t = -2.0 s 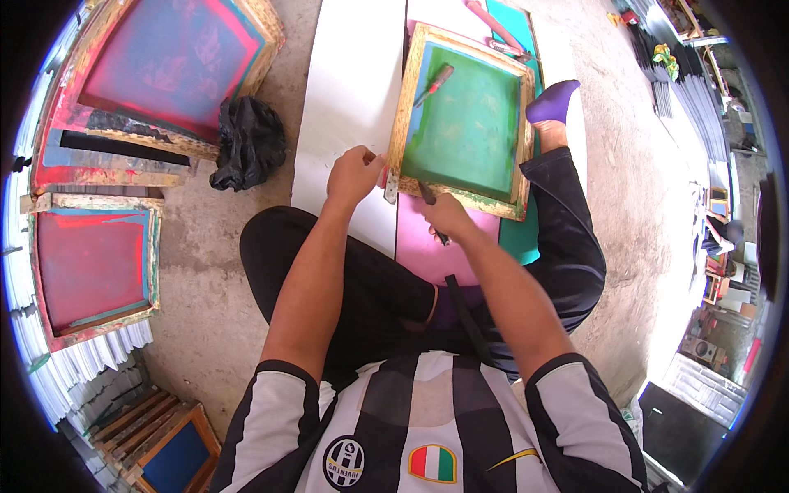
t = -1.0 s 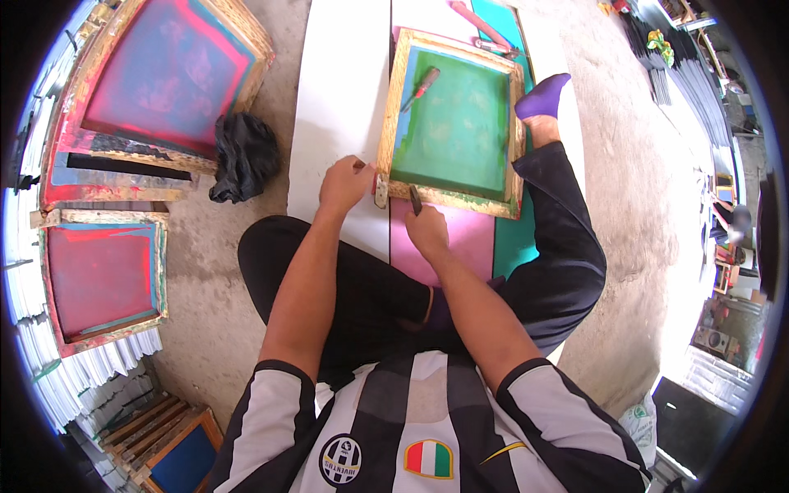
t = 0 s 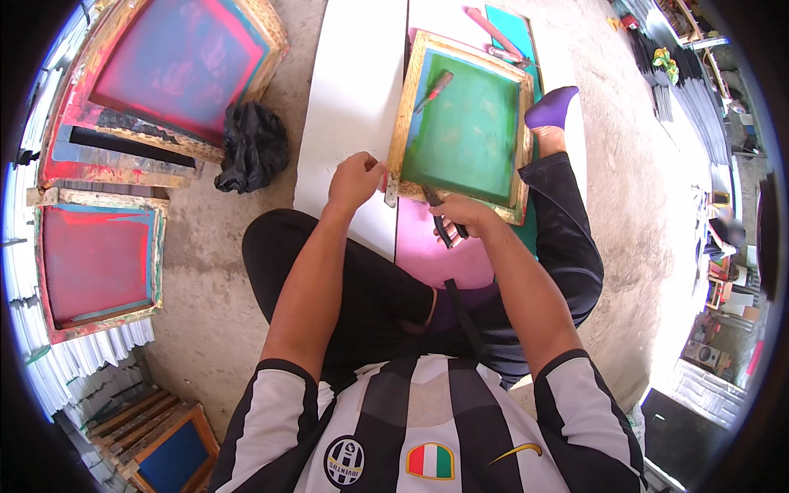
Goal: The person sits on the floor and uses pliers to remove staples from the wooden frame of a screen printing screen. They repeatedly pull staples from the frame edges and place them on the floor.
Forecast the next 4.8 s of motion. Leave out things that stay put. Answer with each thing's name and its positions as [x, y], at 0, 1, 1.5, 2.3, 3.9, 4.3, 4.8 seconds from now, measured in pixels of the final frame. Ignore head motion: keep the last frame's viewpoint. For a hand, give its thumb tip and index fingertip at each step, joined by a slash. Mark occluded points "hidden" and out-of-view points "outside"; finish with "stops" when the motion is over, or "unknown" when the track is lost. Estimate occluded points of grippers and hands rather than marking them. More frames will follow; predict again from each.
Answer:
dark metal pliers: [440, 212] [431, 213] [426, 217] [357, 191] [461, 200] [459, 220] [437, 208]
left hand: [383, 163]/[372, 168] [390, 161]/[379, 166] [387, 165]/[375, 170] [345, 149]/[352, 161] [389, 157]/[380, 163] [392, 155]/[383, 162] [392, 161]/[384, 169]
right hand: [429, 209]/[433, 219] [423, 216]/[427, 223] [419, 226]/[421, 221] [347, 191]/[345, 201] [454, 201]/[465, 207] [450, 215]/[454, 220] [436, 221]/[442, 211]

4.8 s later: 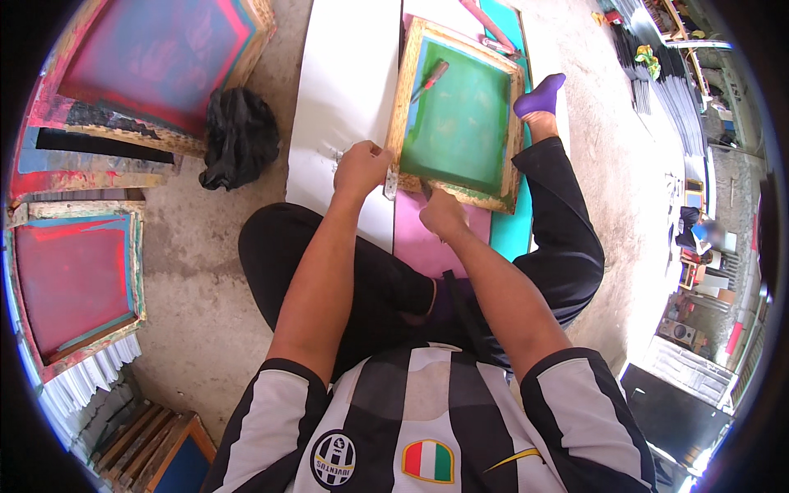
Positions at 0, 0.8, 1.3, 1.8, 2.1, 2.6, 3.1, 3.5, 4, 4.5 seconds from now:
dark metal pliers: [430, 197] [403, 187] [374, 178] [430, 217] [421, 213] [412, 208] [415, 207] [410, 207] [407, 211] [391, 202]
left hand: [388, 151]/[377, 158] [385, 146]/[384, 159] [348, 133]/[352, 148] [383, 154]/[371, 160] [391, 164]/[374, 170] [391, 166]/[377, 170] [395, 166]/[378, 169] [389, 167]/[377, 169] [385, 167]/[371, 169] [385, 165]/[381, 169]
right hand: [430, 210]/[434, 200] [396, 199]/[398, 193] [364, 181]/[365, 186] [419, 220]/[423, 226] [411, 217]/[414, 225] [408, 215]/[410, 219] [410, 216]/[408, 219] [402, 210]/[404, 214] [397, 220]/[397, 218] [377, 215]/[380, 208]

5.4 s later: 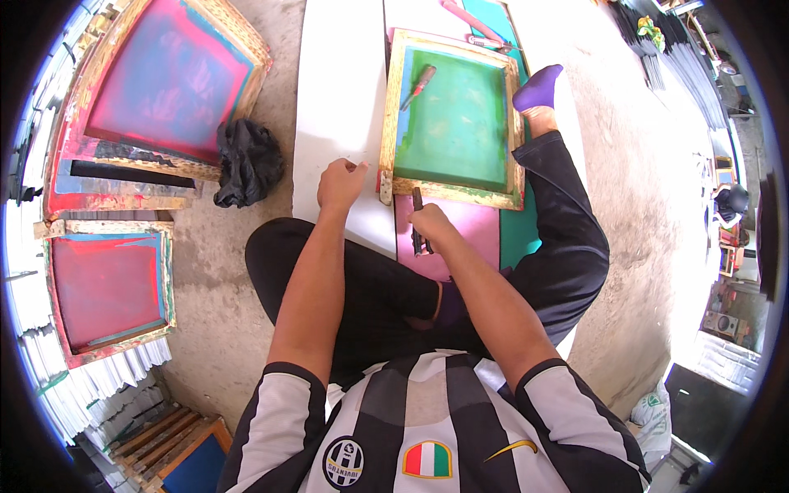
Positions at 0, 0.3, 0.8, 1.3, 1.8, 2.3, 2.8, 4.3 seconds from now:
dark metal pliers: [419, 214] [422, 213] [422, 212] [417, 213] [411, 218] [389, 208] [417, 214] [414, 213]
left hand: [365, 163]/[351, 171] [371, 159]/[357, 167] [375, 158]/[362, 166] [370, 162]/[356, 170] [383, 172]/[379, 173] [376, 171]/[373, 174] [359, 162]/[345, 171] [367, 165]/[353, 172]
right hand: [413, 218]/[413, 225] [416, 213]/[417, 221] [415, 217]/[418, 225] [411, 217]/[413, 225] [400, 230]/[401, 226] [375, 210]/[375, 213] [404, 214]/[406, 221] [406, 221]/[407, 224]

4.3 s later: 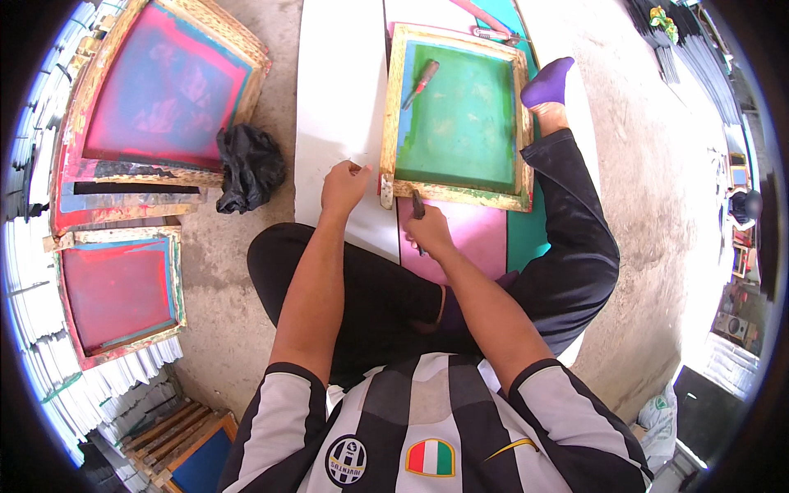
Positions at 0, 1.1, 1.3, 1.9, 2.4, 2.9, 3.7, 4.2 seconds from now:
dark metal pliers: [419, 214] [352, 196] [353, 195] [362, 197] [445, 212] [439, 202] [436, 206] [419, 205]
left hand: [370, 167]/[357, 173] [344, 158]/[346, 167] [341, 156]/[344, 167] [342, 154]/[346, 162] [359, 157]/[355, 164] [364, 154]/[361, 162] [372, 153]/[366, 162] [386, 166]/[386, 172]
right hand: [411, 223]/[411, 226] [342, 197]/[341, 205] [340, 203]/[344, 206] [352, 207]/[359, 208] [440, 226]/[448, 224] [446, 213]/[450, 213] [439, 218]/[442, 213] [414, 218]/[416, 216]

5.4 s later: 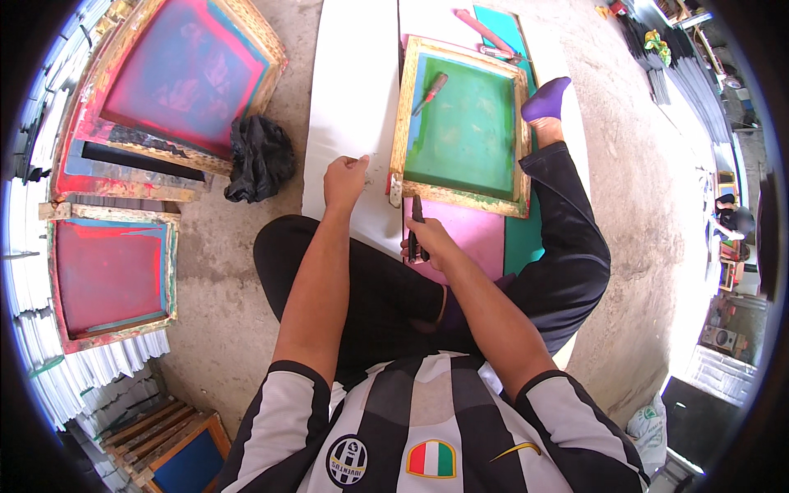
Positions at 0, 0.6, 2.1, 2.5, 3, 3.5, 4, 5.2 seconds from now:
dark metal pliers: [418, 223] [417, 217] [409, 215] [419, 219] [424, 217] [418, 218] [425, 217] [440, 213]
right hand: [406, 218]/[406, 232] [407, 228]/[408, 233] [400, 209]/[393, 219] [410, 214]/[406, 226] [414, 223]/[418, 231] [412, 224]/[415, 228] [416, 220]/[420, 228] [431, 211]/[438, 217]

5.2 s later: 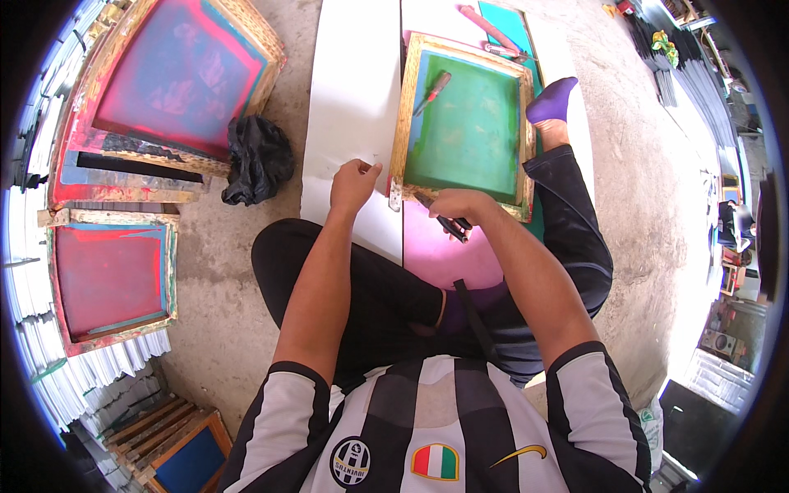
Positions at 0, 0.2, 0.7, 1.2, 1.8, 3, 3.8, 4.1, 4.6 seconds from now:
dark metal pliers: [441, 216] [441, 214] [427, 214] [420, 212] [361, 203] [423, 217] [418, 213] [423, 217] [414, 225]
left hand: [378, 165]/[368, 171] [380, 165]/[368, 171] [383, 167]/[371, 172] [394, 172]/[391, 178] [348, 163]/[349, 174] [392, 194]/[380, 180] stops
right hand: [433, 214]/[440, 220] [433, 213]/[438, 219] [432, 225]/[431, 215] [416, 221]/[417, 216] [347, 202]/[349, 211] [409, 214]/[414, 227] [408, 207]/[412, 227] [414, 218]/[414, 230] [404, 222]/[404, 232]

